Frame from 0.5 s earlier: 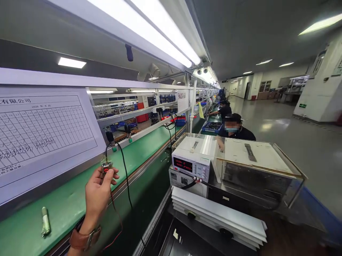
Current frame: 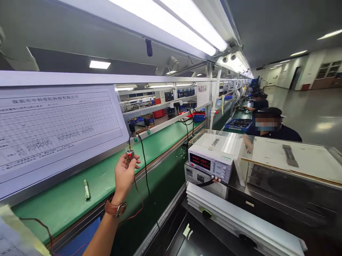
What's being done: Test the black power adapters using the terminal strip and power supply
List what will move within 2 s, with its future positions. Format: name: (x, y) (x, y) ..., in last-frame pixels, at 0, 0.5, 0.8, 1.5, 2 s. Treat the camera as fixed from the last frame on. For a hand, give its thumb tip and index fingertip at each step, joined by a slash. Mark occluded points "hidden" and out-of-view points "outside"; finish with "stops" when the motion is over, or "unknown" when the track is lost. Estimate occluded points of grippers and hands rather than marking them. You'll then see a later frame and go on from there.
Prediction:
small circuit board with red switch: (130, 154) (131, 159) (135, 160) stops
left hand: (136, 157)/(133, 155) (133, 165)/(128, 157) (137, 205)/(132, 197) outside/(123, 241) outside

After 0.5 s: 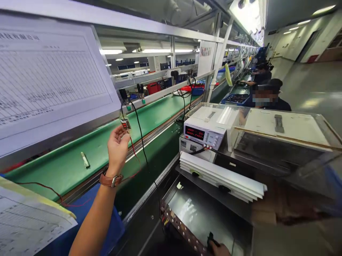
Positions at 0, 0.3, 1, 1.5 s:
left hand: (129, 134)/(123, 127) (136, 168)/(131, 162) (130, 205)/(127, 194) (147, 219)/(148, 216)
right hand: (206, 236)/(209, 239) (211, 241)/(216, 249) unknown

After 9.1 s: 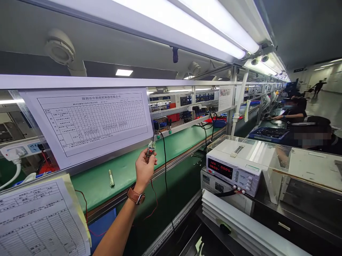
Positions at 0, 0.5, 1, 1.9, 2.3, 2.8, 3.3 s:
small circuit board with red switch: (150, 150) (145, 150) (141, 149) (145, 139) hidden hidden hidden
left hand: (155, 154)/(151, 149) (155, 154)/(151, 149) (156, 155)/(152, 149) outside outside outside outside

